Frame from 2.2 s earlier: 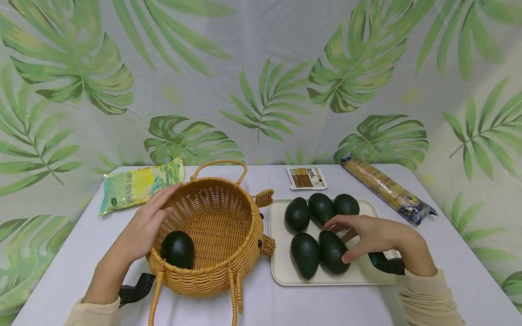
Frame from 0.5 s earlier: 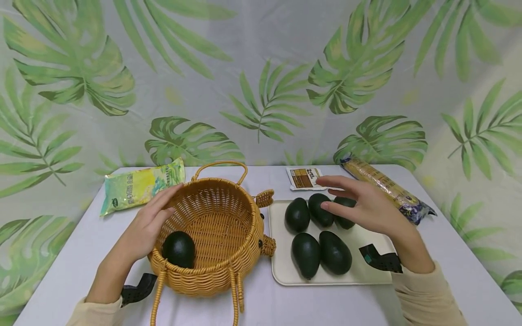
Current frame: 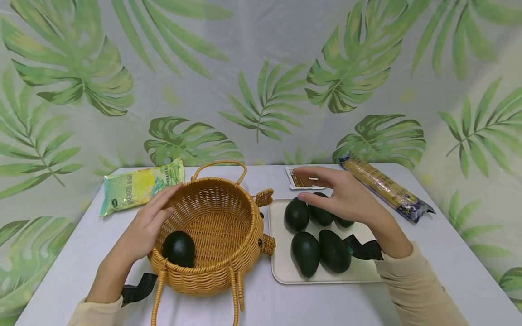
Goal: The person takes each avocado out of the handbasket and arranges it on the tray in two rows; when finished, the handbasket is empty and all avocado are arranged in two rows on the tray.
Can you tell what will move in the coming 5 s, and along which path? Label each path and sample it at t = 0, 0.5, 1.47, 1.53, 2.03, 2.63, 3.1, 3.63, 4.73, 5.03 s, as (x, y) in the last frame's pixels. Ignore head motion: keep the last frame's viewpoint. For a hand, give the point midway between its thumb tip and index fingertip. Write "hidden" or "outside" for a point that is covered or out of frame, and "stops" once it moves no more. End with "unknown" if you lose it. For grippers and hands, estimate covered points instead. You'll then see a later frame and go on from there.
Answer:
dark green avocado: (179, 250) (179, 250) (179, 250) (179, 250) (179, 250) (179, 250) (179, 250) (179, 250) (180, 253) (189, 256)
right hand: (301, 186) (271, 188) (227, 190) (224, 191) (203, 198) (187, 209) (182, 217) (176, 230) (181, 248) (186, 255)

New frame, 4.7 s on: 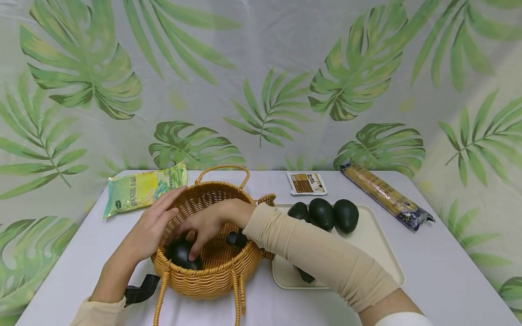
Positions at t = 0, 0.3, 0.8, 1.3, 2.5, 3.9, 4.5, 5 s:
dark green avocado: (183, 254) (192, 257) (191, 257) (191, 257) (194, 250) (197, 249) (195, 238) (195, 239)
right hand: (184, 250) (188, 257) (195, 259) (196, 257) (198, 251) (193, 244) (197, 234) (197, 237)

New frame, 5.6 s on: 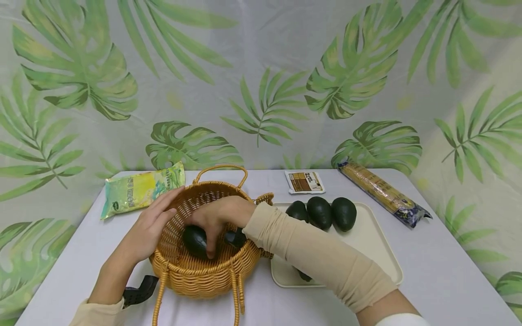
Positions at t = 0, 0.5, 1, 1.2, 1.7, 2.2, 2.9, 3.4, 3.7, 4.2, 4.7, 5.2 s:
dark green avocado: (197, 242) (190, 241) (188, 236) (188, 234) (191, 227) (197, 222) (205, 219) (213, 212) (221, 211) (241, 214) (261, 216) (277, 222)
right hand: (200, 243) (195, 243) (190, 236) (191, 234) (193, 227) (198, 224) (206, 219) (214, 213) (224, 210) (243, 215) (263, 215) (280, 222)

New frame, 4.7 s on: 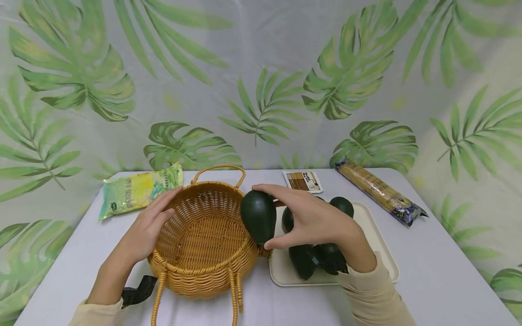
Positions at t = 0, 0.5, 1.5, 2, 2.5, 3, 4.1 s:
dark green avocado: (259, 216) (275, 222) (321, 218) (337, 223) (348, 226) (357, 233) (357, 249)
right hand: (261, 215) (278, 222) (324, 216) (338, 220) (352, 225) (360, 231) (360, 245)

